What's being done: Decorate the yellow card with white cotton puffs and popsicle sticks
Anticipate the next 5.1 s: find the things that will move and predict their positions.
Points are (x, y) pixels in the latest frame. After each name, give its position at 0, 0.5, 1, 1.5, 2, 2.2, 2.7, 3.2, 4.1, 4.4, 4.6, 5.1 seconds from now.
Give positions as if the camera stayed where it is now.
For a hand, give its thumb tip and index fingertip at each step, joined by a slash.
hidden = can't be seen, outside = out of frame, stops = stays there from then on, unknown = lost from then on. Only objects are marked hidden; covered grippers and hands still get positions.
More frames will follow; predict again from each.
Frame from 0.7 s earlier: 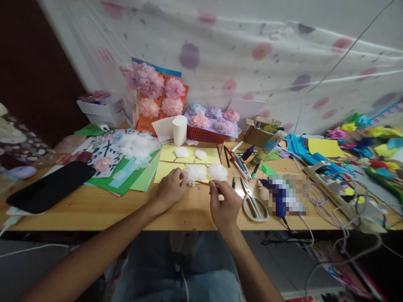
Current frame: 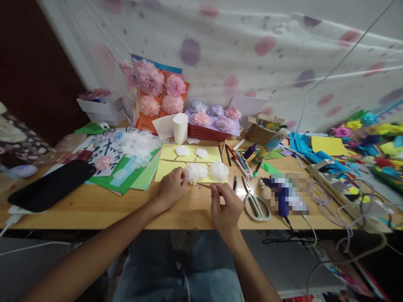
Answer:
wooden popsicle stick: (205, 186) (207, 183) (201, 179) (202, 179) (198, 179) (196, 174) (206, 177) (200, 180) (201, 181) (196, 177) (199, 178) (210, 196)
left hand: (183, 179)/(185, 179) (183, 178)/(185, 179) (184, 179)/(185, 179) (191, 178)/(187, 176) (189, 178)/(187, 176) (189, 177)/(187, 176) (189, 178)/(187, 176) (188, 178)/(187, 176) (190, 177)/(187, 176) (190, 177)/(188, 176) (191, 177)/(189, 176) (167, 168)/(170, 165)
right hand: (215, 187)/(210, 189) (217, 184)/(213, 187) (211, 181)/(206, 184) (211, 181)/(207, 183) (208, 179)/(203, 182) (202, 171)/(200, 179) (216, 173)/(213, 181) (209, 178)/(205, 182) (212, 178)/(207, 183) (206, 176)/(202, 181) (212, 180)/(208, 182) (212, 208)/(210, 200)

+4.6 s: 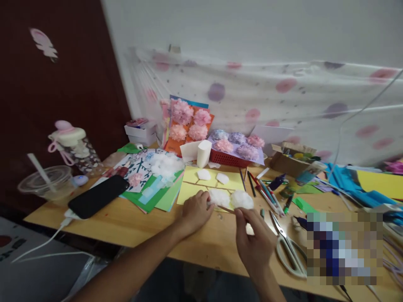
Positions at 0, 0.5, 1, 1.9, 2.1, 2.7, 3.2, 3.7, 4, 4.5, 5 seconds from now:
wooden popsicle stick: (227, 210) (236, 230) (237, 236) stops
small white cotton tuft: hidden hidden hidden hidden hidden hidden (213, 219) (220, 219) (220, 223) (220, 223) (222, 226)
left hand: (210, 203)/(208, 201) (189, 191)/(192, 188) (145, 190)/(147, 191) (160, 187)/(162, 190) (171, 192)/(175, 193) (151, 189)/(151, 192) (215, 216)/(213, 218) (220, 220)/(218, 208) (219, 219)/(217, 207) (220, 222)/(219, 214) (224, 222)/(222, 214)
right hand: (236, 211)/(232, 213) (235, 244)/(233, 234) (232, 246)/(233, 237) (240, 244)/(235, 239) (237, 244)/(231, 241) (237, 248)/(230, 246) (219, 221)/(214, 215) (225, 221)/(222, 218) (225, 223)/(223, 218) (227, 231)/(221, 229) (227, 226)/(225, 220)

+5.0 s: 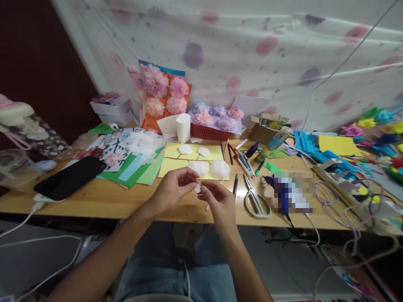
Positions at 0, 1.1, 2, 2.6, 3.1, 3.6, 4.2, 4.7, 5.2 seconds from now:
wooden popsicle stick: (210, 194) (210, 194) (210, 194) (210, 194) (209, 200) (204, 181) (201, 175) (193, 171) (203, 172)
small white cotton tuft: (198, 189) (198, 188) (198, 195) (198, 179) (194, 174) (194, 174) (194, 174) (190, 173) (190, 173)
left hand: (200, 185)/(199, 179) (198, 193)/(200, 194) (201, 189)/(200, 200) (195, 179)/(197, 181) (193, 174)/(195, 176) (193, 175)/(195, 178) (193, 175)/(195, 175) (182, 179)/(184, 170) (182, 179)/(184, 173)
right hand: (201, 187)/(201, 184) (205, 194)/(202, 189) (200, 194)/(200, 195) (203, 206)/(205, 195) (211, 226)/(203, 217) (212, 188)/(206, 183) (209, 177)/(204, 176) (198, 164)/(194, 171) (212, 169)/(208, 171)

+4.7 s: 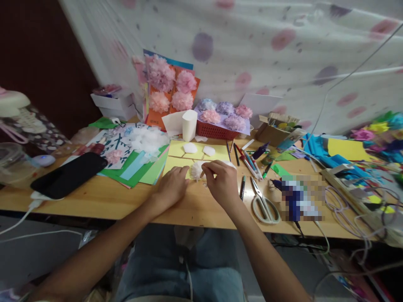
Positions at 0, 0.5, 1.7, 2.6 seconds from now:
wooden popsicle stick: (201, 174) (213, 175) (218, 192) (218, 192)
small white cotton tuft: hidden hidden (140, 155) (172, 153)
left hand: (187, 180)/(188, 170) (186, 179)/(188, 174) (141, 156)/(142, 154) (174, 154)/(171, 155)
right hand: (206, 166)/(201, 173) (223, 172)/(217, 174) (204, 208)/(207, 201) (214, 183)/(213, 176)

